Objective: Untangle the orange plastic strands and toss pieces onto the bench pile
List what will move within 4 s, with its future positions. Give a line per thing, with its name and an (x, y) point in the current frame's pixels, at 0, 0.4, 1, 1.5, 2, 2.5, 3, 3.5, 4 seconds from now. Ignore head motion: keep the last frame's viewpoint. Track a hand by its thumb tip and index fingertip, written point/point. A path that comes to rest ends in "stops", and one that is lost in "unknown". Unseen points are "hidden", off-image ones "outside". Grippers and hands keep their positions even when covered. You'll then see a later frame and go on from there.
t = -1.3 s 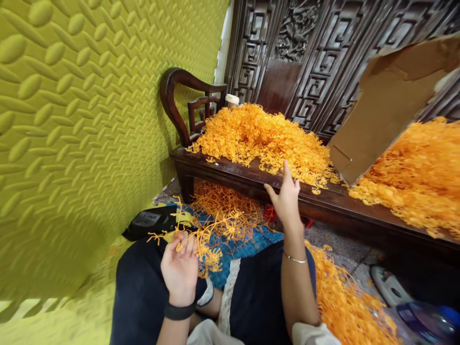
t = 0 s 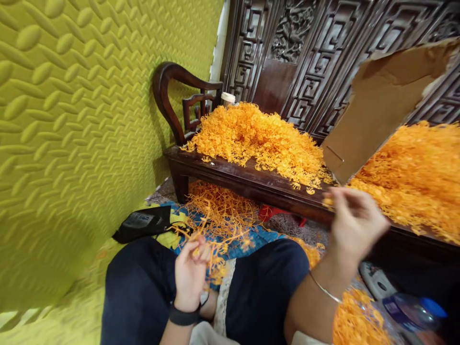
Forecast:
branched orange plastic strand: (207, 247) (193, 237) (194, 237) (188, 236) (202, 255) (185, 234) (187, 233) (195, 237) (184, 235)
left hand: (201, 245)/(200, 246) (181, 239)/(180, 240) (182, 239)/(179, 241) (172, 239)/(170, 242) (189, 250)/(185, 254) (168, 244)/(165, 250) (173, 243)/(171, 251) (174, 243)/(170, 249) (167, 240)/(165, 242)
right hand: (334, 191)/(332, 188) (275, 183)/(285, 164) (264, 185)/(266, 172) (218, 219)/(224, 225) (299, 197)/(296, 198) (292, 178)/(303, 168) (214, 219)/(213, 215) (232, 203)/(231, 208) (316, 185)/(345, 172)

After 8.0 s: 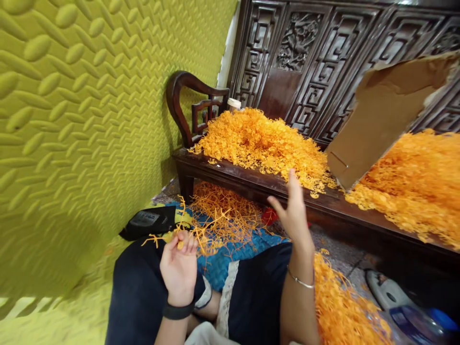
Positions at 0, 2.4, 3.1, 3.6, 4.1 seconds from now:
branched orange plastic strand: (193, 230) (211, 222) (206, 218) (238, 225) (210, 202)
left hand: (180, 238)/(181, 244) (238, 225)/(247, 220) (232, 232)/(234, 229) (243, 231)/(243, 236) (200, 197)/(204, 200)
right hand: (271, 199)/(286, 176) (214, 244)/(211, 221) (207, 245)/(201, 234) (181, 280)/(173, 257) (274, 208)/(265, 212)

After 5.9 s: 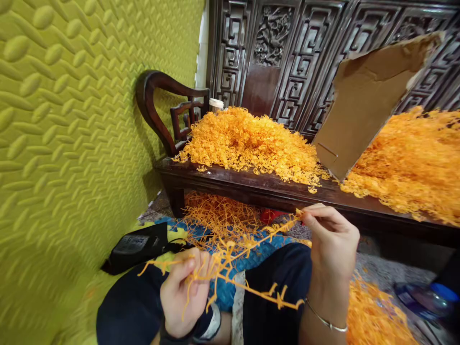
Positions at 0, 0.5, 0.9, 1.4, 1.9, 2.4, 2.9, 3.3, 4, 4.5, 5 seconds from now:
branched orange plastic strand: (221, 259) (185, 249) (164, 239) (163, 239) (157, 238) (160, 242) (160, 244) (158, 241) stops
left hand: (194, 256)/(187, 292) (154, 245)/(152, 273) (134, 241)/(137, 266) (130, 239)/(133, 265) (123, 242)/(126, 269) (129, 242)/(130, 272) (122, 249)/(125, 278) (125, 249)/(127, 277) (122, 252)/(127, 281) (119, 256)/(126, 282) (116, 254)/(124, 280)
right hand: (304, 211)/(309, 212) (353, 162)/(365, 150) (309, 198)/(303, 201) (245, 199)/(233, 172) (266, 182)/(256, 160) (262, 179)/(250, 166) (261, 178)/(247, 169) (278, 177)/(253, 161) (353, 195)/(291, 155) (341, 184)/(292, 153) (275, 180)/(251, 170)

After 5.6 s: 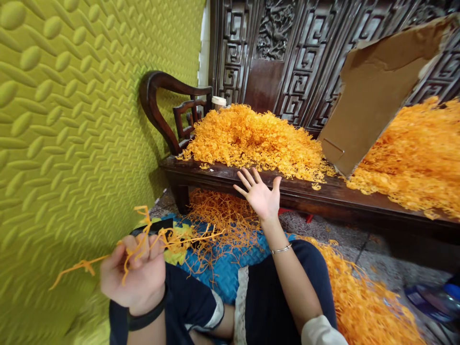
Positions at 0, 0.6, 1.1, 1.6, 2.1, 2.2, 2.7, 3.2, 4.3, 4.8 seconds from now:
branched orange plastic strand: (158, 238) (158, 238) (158, 239) (157, 240) (155, 240) (155, 240) (155, 240) (158, 241) (188, 225) (204, 232)
left hand: (123, 245)/(131, 271) (122, 245)/(131, 271) (122, 246)/(129, 273) (121, 246)/(128, 273) (121, 247)/(126, 275) (120, 247)/(127, 275) (120, 248)/(128, 276) (122, 248)/(131, 273) (188, 226)/(195, 214) (210, 231)/(209, 209)
right hand: (282, 175)/(255, 167) (302, 173)/(264, 158) (339, 186)/(281, 155) (321, 181)/(281, 157) (322, 195)/(304, 192) (322, 195)/(304, 194) (325, 212)/(321, 227) outside (218, 254)/(206, 226) (214, 236)/(205, 231)

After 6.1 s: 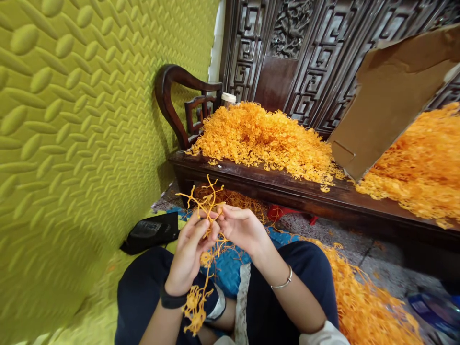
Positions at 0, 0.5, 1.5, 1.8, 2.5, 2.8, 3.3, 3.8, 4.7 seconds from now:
branched orange plastic strand: (208, 230) (201, 231) (202, 228) (213, 218) (215, 222) (227, 232) (231, 240) (237, 266) (225, 264)
left hand: (210, 219)/(213, 219) (198, 212)/(202, 210) (185, 215)/(188, 194) (222, 229)/(212, 202) (205, 219)/(209, 195) (232, 245)/(223, 206) (227, 228)/(232, 241) (230, 253)/(235, 274) (233, 250)/(241, 270)
right hand: (220, 211)/(220, 212) (230, 204)/(223, 200) (203, 249)/(201, 239) (221, 223)/(218, 223) (215, 255)/(216, 243) (219, 241)/(226, 231) (221, 225)/(222, 223) (274, 208)/(273, 216) (231, 232)/(234, 238)

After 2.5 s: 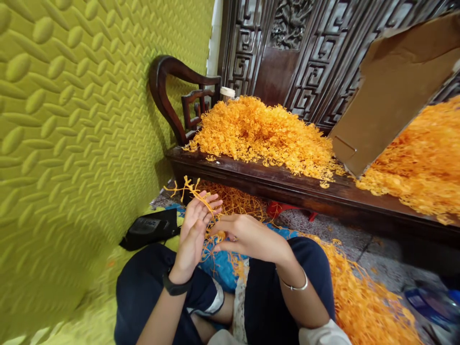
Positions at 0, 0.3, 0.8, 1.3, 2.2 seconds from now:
branched orange plastic strand: (212, 218) (224, 228) (228, 237) (233, 263) (221, 261)
left hand: (200, 216)/(206, 192) (229, 242)/(220, 203) (224, 224)/(230, 237) (227, 250)/(232, 271) (230, 247)/(238, 267)
right hand: (212, 251)/(213, 239) (215, 238)/(223, 227) (217, 222)/(219, 220) (271, 204)/(269, 213) (227, 228)/(231, 234)

